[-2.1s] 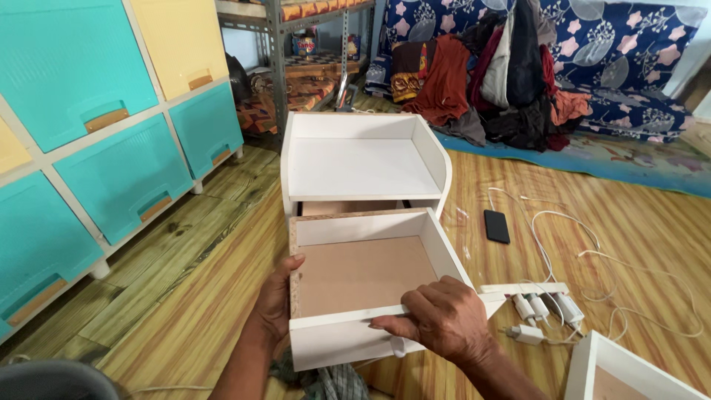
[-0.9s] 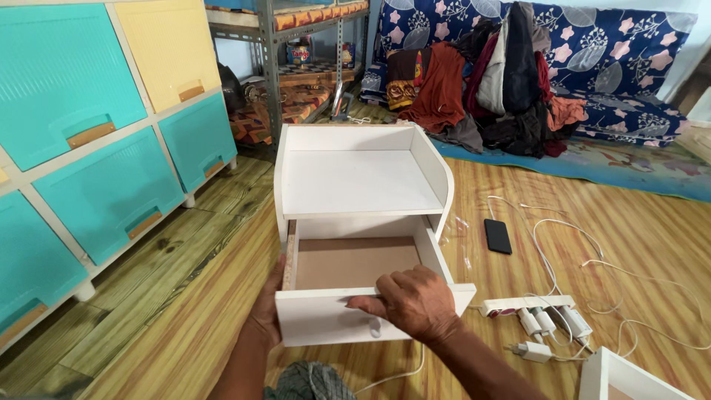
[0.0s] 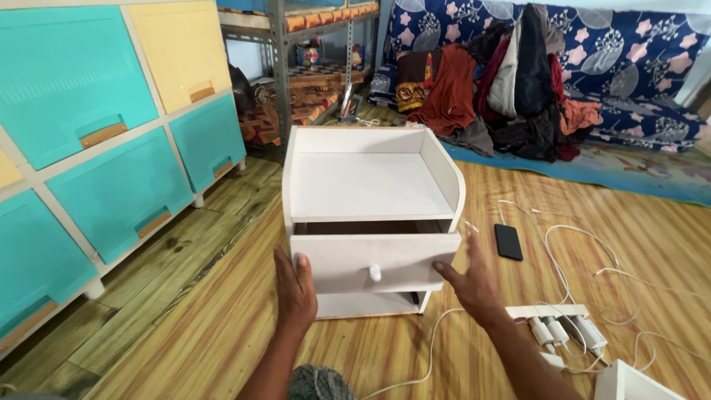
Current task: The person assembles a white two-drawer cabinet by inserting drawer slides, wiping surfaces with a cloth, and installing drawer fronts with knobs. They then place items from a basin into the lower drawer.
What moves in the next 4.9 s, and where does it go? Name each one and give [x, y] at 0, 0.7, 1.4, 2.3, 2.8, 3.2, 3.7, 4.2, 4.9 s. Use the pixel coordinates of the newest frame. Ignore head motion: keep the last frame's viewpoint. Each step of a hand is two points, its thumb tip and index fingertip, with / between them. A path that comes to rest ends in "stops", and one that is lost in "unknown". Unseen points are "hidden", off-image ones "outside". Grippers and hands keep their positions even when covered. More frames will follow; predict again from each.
plain white drawer with knob: [373, 260] [373, 242] stops
white drawer with sticker: [633, 387] [633, 387] [633, 387] [633, 387] [633, 387] [633, 387] outside outside outside
left hand: [303, 256]/[276, 247] [310, 237]/[294, 238] [320, 250]/[290, 250] [320, 276]/[287, 255] [397, 310]/[376, 300] [562, 375]/[531, 354] outside outside outside
right hand: [433, 262]/[470, 232] [434, 247]/[443, 236] [428, 247]/[441, 244] [416, 265]/[434, 260] [418, 308]/[433, 301] [570, 378]/[576, 370] outside outside outside

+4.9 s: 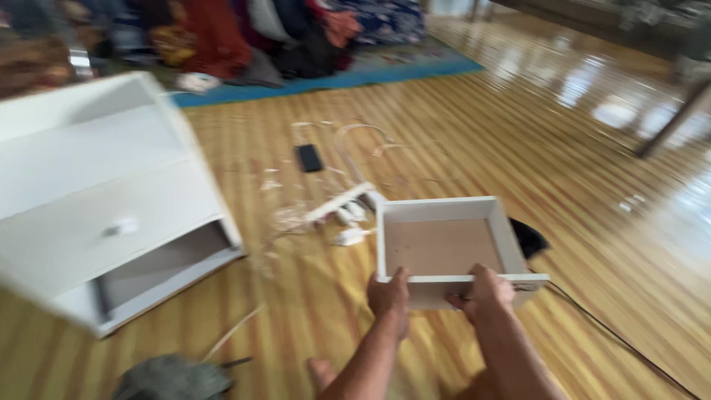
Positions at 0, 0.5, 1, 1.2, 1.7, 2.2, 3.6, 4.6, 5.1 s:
white drawer with sticker: [447, 253] [285, 275] [208, 326] [196, 329] [178, 320] [172, 315] [172, 277] [167, 265] [163, 268]
left hand: [405, 270]/[390, 270] [234, 309]/[208, 317] [163, 371]/[164, 370] [148, 376]/[153, 379] [130, 364]/[133, 373] [128, 358]/[125, 361] [157, 317]/[114, 344] [143, 291]/[90, 317] [148, 297]/[91, 318]
right hand: [471, 267]/[478, 272] [318, 280]/[324, 276] [251, 311]/[261, 313] [234, 316]/[244, 317] [214, 306]/[225, 310] [219, 298]/[227, 298] [189, 246]/[200, 250] [174, 273]/[186, 273] [169, 273]/[177, 279]

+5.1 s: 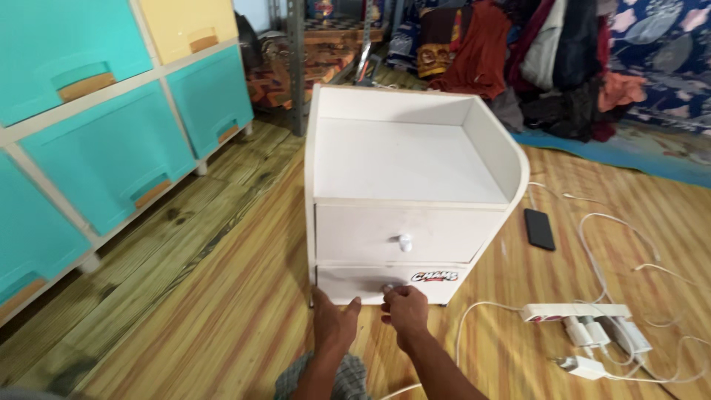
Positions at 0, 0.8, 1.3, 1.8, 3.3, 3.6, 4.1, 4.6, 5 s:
white drawer with sticker: [389, 283] [390, 301] [392, 298] [389, 303] [393, 312] stops
left hand: [360, 299]/[311, 287] [336, 325]/[312, 313] [350, 297]/[313, 283] [344, 306]/[323, 311] outside outside outside outside outside
right hand: [384, 286]/[386, 294] [388, 319]/[386, 328] [404, 282]/[401, 288] [384, 319]/[394, 317] outside outside outside outside outside

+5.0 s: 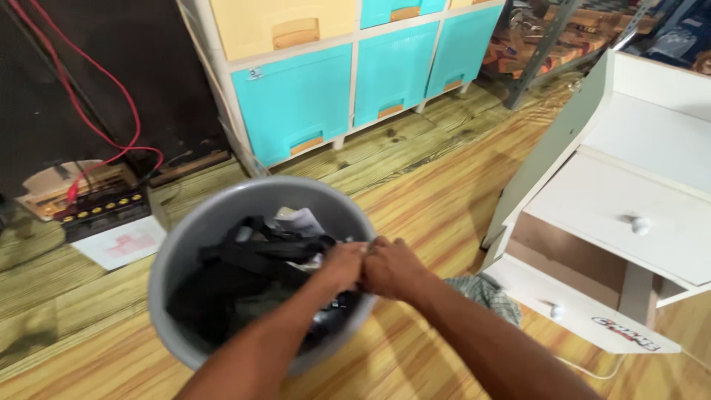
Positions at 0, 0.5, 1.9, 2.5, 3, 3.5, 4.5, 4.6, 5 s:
gray plastic basin: [264, 278] [316, 280] [322, 280] stops
white bottle with gray cap: hidden hidden hidden [354, 277] [363, 289] [327, 278] [375, 280] [374, 273] [409, 236]
black bag with straps: [239, 278] [239, 278] [295, 255] [291, 263] [293, 259] [292, 261] stops
left hand: [364, 247]/[374, 246] [416, 246]/[408, 251] [343, 249]/[350, 232] [346, 254]/[350, 253] [341, 250]/[352, 231] [356, 245]/[354, 228] [358, 299]/[366, 252] [363, 296]/[369, 249] [397, 263]/[402, 217]
right hand: [357, 284]/[369, 275] [422, 282]/[424, 273] [351, 280]/[341, 270] [364, 293]/[362, 284] [383, 315]/[357, 278] [328, 287]/[330, 274] [373, 292]/[364, 274] [368, 280]/[361, 263] [396, 226]/[390, 230]

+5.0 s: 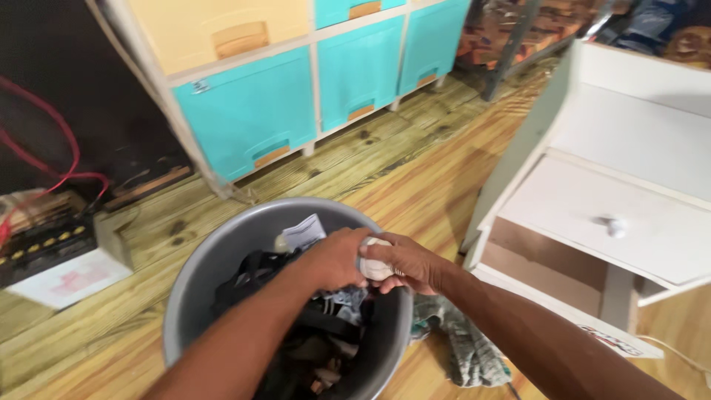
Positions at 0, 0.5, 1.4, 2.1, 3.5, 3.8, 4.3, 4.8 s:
white bottle with gray cap: [375, 258] [491, 246] [500, 243] [491, 260] stops
small dark bottle with black cap: hidden hidden hidden hidden [364, 279] [372, 260] [480, 234] [540, 258]
left hand: [366, 286]/[370, 234] [478, 269]/[470, 232] [502, 261]/[488, 253] [393, 254]/[387, 252] [359, 302]/[351, 286] [375, 277]/[364, 271] [478, 244]/[473, 237] [530, 255]/[515, 259]
right hand: [361, 248]/[358, 249] [490, 238]/[480, 235] [493, 243]/[501, 250] [391, 247]/[387, 246] [372, 298]/[361, 276] [377, 280]/[373, 257] [473, 259]/[471, 234] [529, 278]/[537, 263]

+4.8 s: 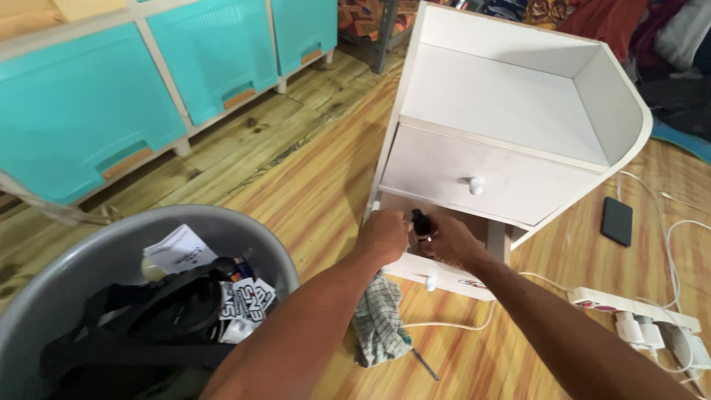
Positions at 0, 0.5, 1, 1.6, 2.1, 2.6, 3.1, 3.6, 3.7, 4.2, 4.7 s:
small dark bottle with black cap: [423, 227] [427, 241] [407, 239] hidden hidden hidden hidden hidden hidden hidden hidden
black bag with straps: [144, 333] [144, 333] [144, 333] [144, 333] [144, 333] [115, 305] [119, 299] [126, 307] [126, 307] [124, 314] [114, 312]
left hand: [412, 225]/[401, 232] [404, 237]/[407, 237] [395, 215]/[392, 217] [200, 284]/[206, 276] [224, 362]/[210, 342] [144, 324]/[148, 310] [118, 346]/[129, 330] [122, 395]/[145, 366] [133, 394]/[148, 362] outside/[141, 371] [147, 363]/[157, 338]
right hand: [416, 248]/[423, 231] [426, 248]/[420, 249] [415, 222]/[415, 227] [206, 298]/[218, 293] [227, 337]/[221, 326] [210, 361]/[200, 357] [198, 384]/[197, 375] outside/[196, 392] [190, 391]/[201, 370] [192, 356]/[178, 348] [179, 351]/[189, 338]

